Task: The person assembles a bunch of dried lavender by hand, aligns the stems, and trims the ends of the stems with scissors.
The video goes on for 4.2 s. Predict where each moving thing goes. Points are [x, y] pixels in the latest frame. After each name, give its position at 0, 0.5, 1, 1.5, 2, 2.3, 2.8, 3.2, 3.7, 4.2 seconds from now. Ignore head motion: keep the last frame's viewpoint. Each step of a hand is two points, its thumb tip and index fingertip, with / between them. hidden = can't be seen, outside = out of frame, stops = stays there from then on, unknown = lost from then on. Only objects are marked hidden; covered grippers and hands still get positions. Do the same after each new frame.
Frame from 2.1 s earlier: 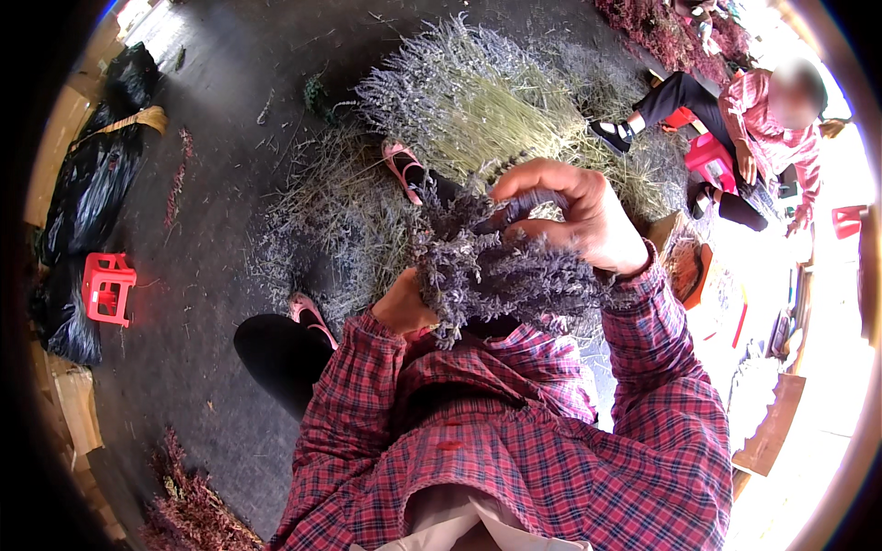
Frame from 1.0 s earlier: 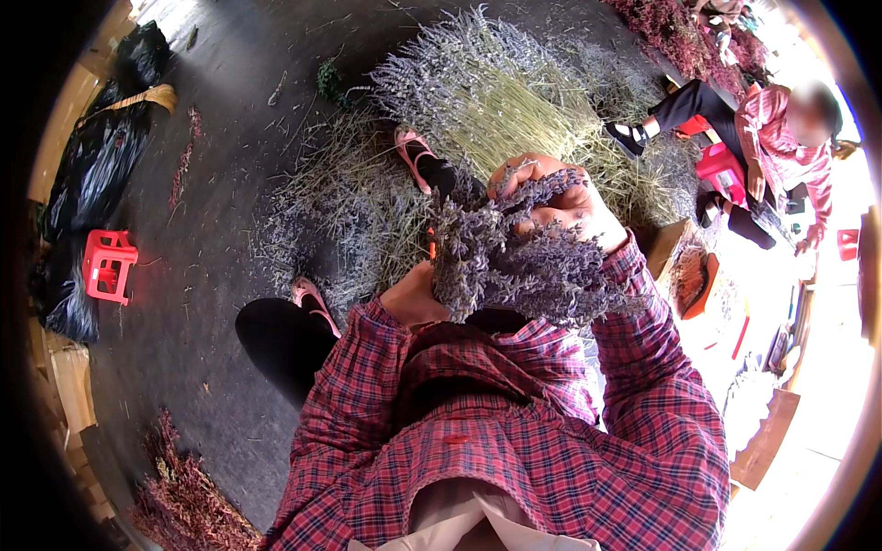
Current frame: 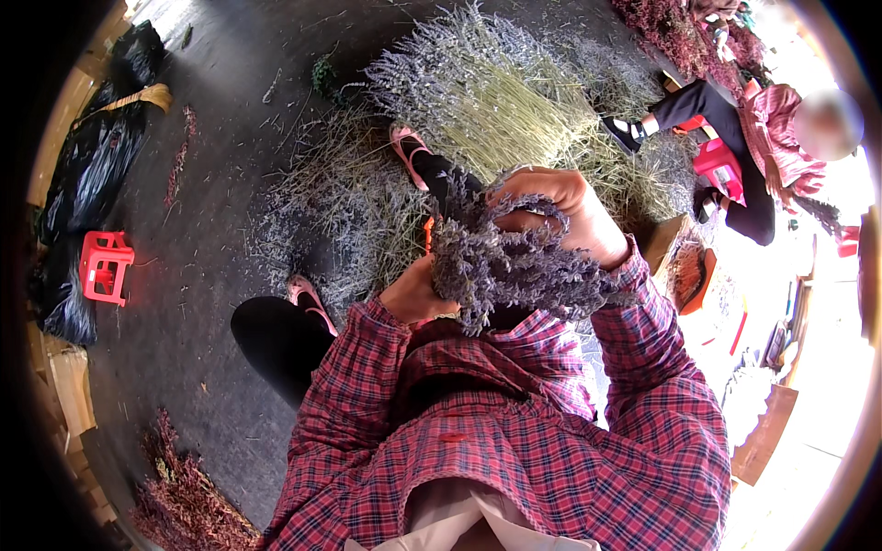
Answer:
trimmed dried lavender bunch: [503, 259] [475, 213] [226, 53] outside [741, 196] [763, 325] [734, 321] [725, 307] stops
left hand: [465, 300]/[478, 266] [448, 279]/[451, 240] [291, 83]/[293, 18] [658, 21]/[647, 3] [735, 206]/[721, 153] [653, 186]/[644, 166] [514, 182]/[511, 176] [484, 194]/[483, 188] [476, 193]/[481, 188] [460, 209]/[468, 201]
right hand: [498, 229]/[494, 204] [539, 161]/[517, 139] [417, 206]/[439, 74] [570, 177]/[618, 116] [660, 269]/[677, 251] [715, 310]/[713, 312] [711, 304]/[707, 307] [712, 299]/[705, 320] [719, 307]/[712, 319] [725, 331]/[717, 338]

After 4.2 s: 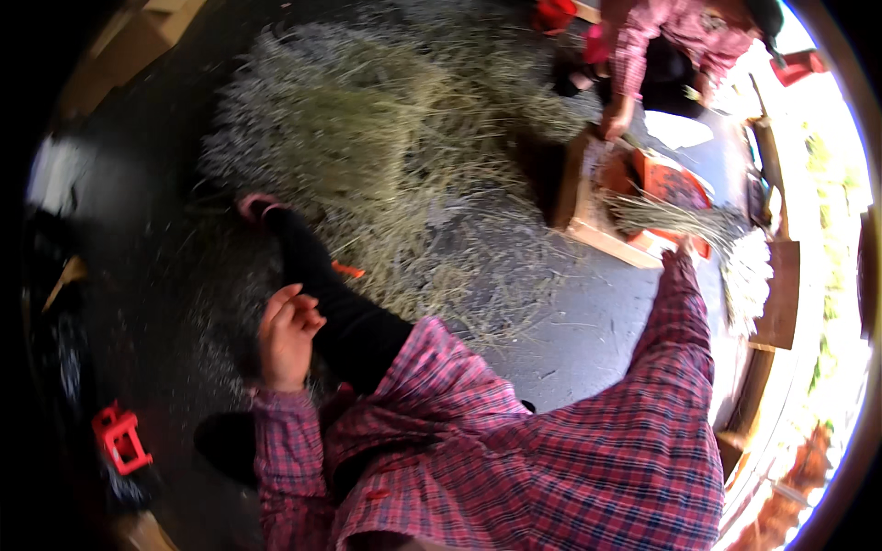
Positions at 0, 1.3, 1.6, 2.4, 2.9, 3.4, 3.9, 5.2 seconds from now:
left hand: [287, 306]/[297, 286] [190, 466]/[188, 452] [169, 461]/[167, 448] [266, 376]/[257, 342] [262, 366]/[251, 333] [261, 363]/[251, 332] [265, 368]/[254, 333] [280, 366]/[277, 337]
right hand: [692, 234]/[686, 244] [575, 226]/[571, 226] [560, 157]/[556, 147] [324, 262]/[323, 247] [308, 301]/[307, 303] [337, 168]/[343, 145] [344, 180]/[346, 149] [342, 173]/[334, 144]

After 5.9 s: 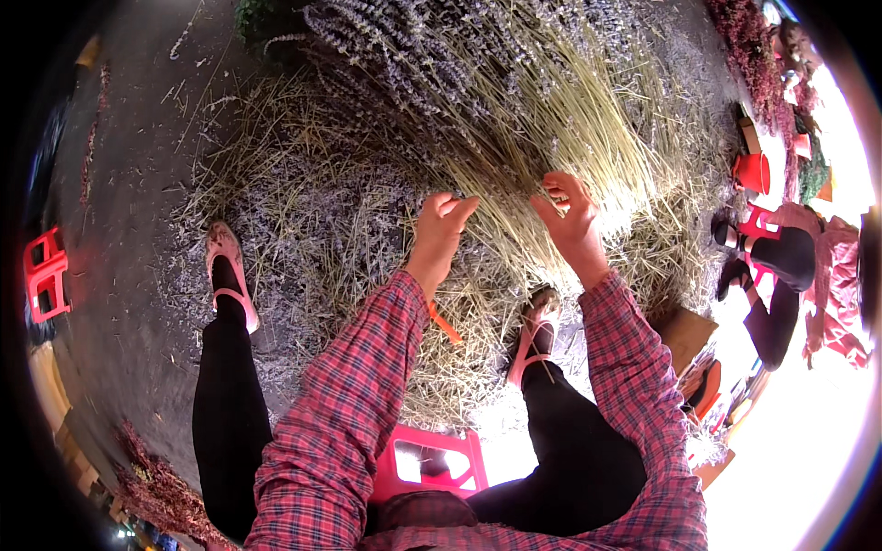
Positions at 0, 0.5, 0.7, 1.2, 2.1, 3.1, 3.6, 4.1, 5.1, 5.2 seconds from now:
long-stemmed dried lavender bunch: [462, 124] [462, 124] [462, 124] [456, 130] [486, 130] [472, 134] [448, 139] [450, 147] [451, 159] [450, 159]
left hand: [479, 200]/[455, 198] [495, 194]/[486, 192] [498, 189]/[491, 188] [516, 181]/[504, 183] [435, 210]/[427, 206] [491, 180]/[485, 174] [495, 171]/[489, 167] [472, 186]/[472, 185] [492, 197]/[492, 191] [491, 194]/[491, 190]
right hand: [536, 200]/[548, 178] [515, 225]/[540, 178] [512, 227]/[542, 175] [520, 222]/[553, 162] [540, 206]/[556, 159] [529, 218]/[548, 166] [505, 229]/[528, 179] [551, 195]/[553, 174] [527, 239]/[531, 220] [533, 234]/[535, 216]

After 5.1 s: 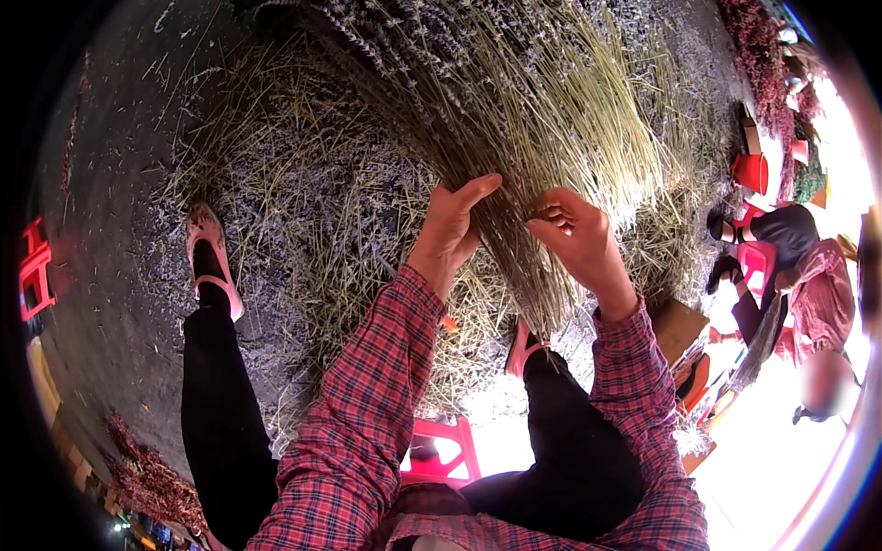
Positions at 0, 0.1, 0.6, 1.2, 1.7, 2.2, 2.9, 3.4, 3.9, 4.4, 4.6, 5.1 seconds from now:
left hand: [500, 180]/[497, 172] [498, 177]/[496, 172] [485, 179]/[489, 179] [488, 183]/[485, 176] [495, 188]/[492, 179] [491, 193]/[493, 183] [504, 192]/[506, 185] [502, 190]/[505, 184] [509, 195]/[515, 177] [494, 203]/[503, 192] [496, 202]/[502, 193] [488, 193]/[513, 183]
right hand: [535, 226]/[540, 206] [542, 221]/[545, 202] [548, 218]/[552, 198] [530, 235]/[535, 215] [539, 235]/[535, 214] [535, 231]/[536, 218] [530, 233]/[531, 219] [549, 202]/[553, 174] [546, 207]/[543, 180] [569, 200]/[582, 177] [550, 227]/[556, 221] [520, 263]/[530, 255]

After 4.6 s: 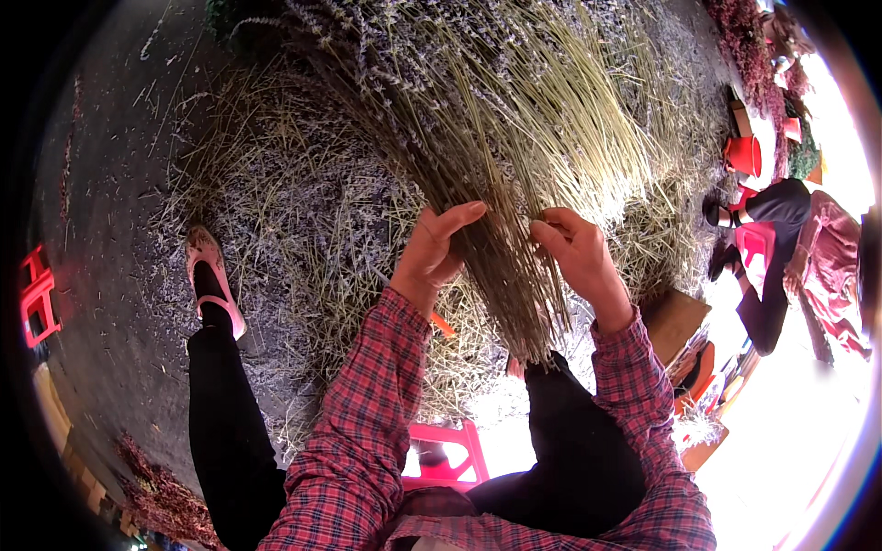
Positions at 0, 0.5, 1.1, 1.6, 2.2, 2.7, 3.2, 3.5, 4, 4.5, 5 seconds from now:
long-stemmed dried lavender bunch: [448, 154] [447, 156] [449, 157] [448, 159] [432, 174] [425, 176] [431, 173] [430, 174] [438, 175] [440, 172] [443, 170]
left hand: [478, 207]/[485, 197] [468, 198]/[495, 186] [473, 202]/[491, 190] [475, 205]/[491, 189] [466, 230]/[477, 204] [455, 229]/[467, 201] [454, 225]/[462, 208] [452, 227]/[453, 208] [446, 225]/[456, 209] [452, 222]/[457, 209] [457, 218]/[458, 204]
right hand: [536, 227]/[543, 220] [506, 265]/[517, 256] [521, 230]/[519, 216] [535, 185]/[527, 177] [525, 181]/[520, 165] [518, 217]/[516, 205] [503, 239]/[500, 238] [533, 226]/[530, 220] [503, 238]/[497, 238] [509, 235]/[493, 234] [498, 254]/[495, 234]

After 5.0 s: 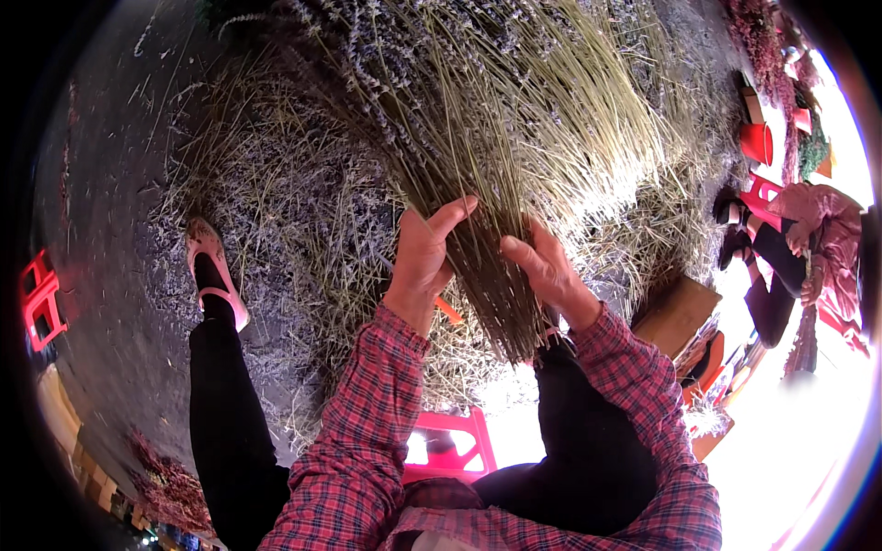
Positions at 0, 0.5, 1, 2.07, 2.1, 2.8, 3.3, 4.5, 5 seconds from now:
long-stemmed dried lavender bunch: [448, 152] [455, 143] [484, 132] [553, 141] [552, 142] [548, 152] [531, 126] [710, 147] hidden
left hand: [463, 202]/[464, 187] [491, 187]/[475, 176] [535, 182]/[513, 171] [494, 220]/[503, 212] [490, 220]/[500, 212] [467, 195]/[461, 191] [525, 184]/[523, 177] [532, 115]/[545, 106] [513, 93]/[505, 45]
right hand: [507, 240]/[503, 218] [483, 296]/[512, 226] [516, 264]/[543, 200] [579, 249]/[575, 209] [579, 250]/[575, 209] [571, 254]/[563, 213] [570, 266]/[567, 228] [708, 446]/[678, 305] [753, 532]/[754, 438]

